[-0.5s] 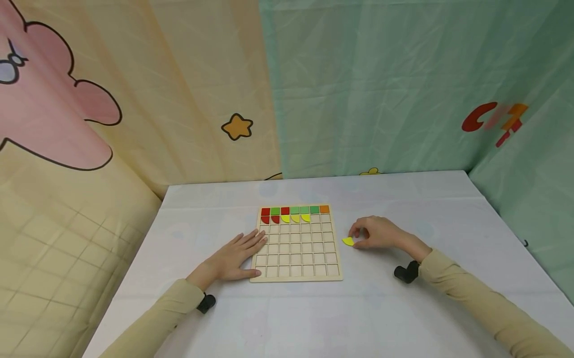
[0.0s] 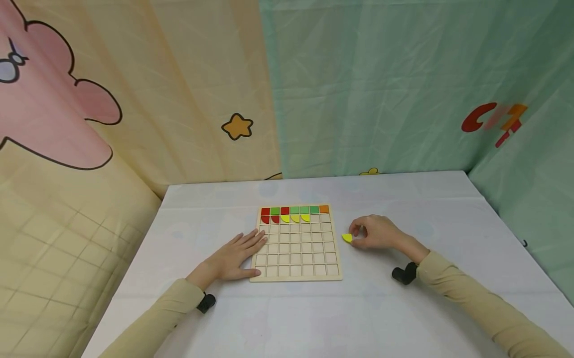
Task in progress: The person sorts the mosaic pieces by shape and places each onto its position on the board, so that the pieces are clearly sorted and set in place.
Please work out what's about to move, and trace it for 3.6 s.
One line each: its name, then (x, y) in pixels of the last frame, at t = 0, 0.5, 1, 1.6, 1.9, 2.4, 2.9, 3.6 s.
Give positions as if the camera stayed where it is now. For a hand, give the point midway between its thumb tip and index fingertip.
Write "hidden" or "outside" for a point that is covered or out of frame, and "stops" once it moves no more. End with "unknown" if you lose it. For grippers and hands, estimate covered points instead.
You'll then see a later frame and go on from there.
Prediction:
yellow quarter-circle mosaic piece: (347, 238) (342, 230) (336, 225) (328, 219) (324, 218) (318, 218) (317, 218) hidden
right hand: (350, 241) (345, 234) (339, 228) (330, 222) (326, 221) (321, 220) (317, 220) unknown

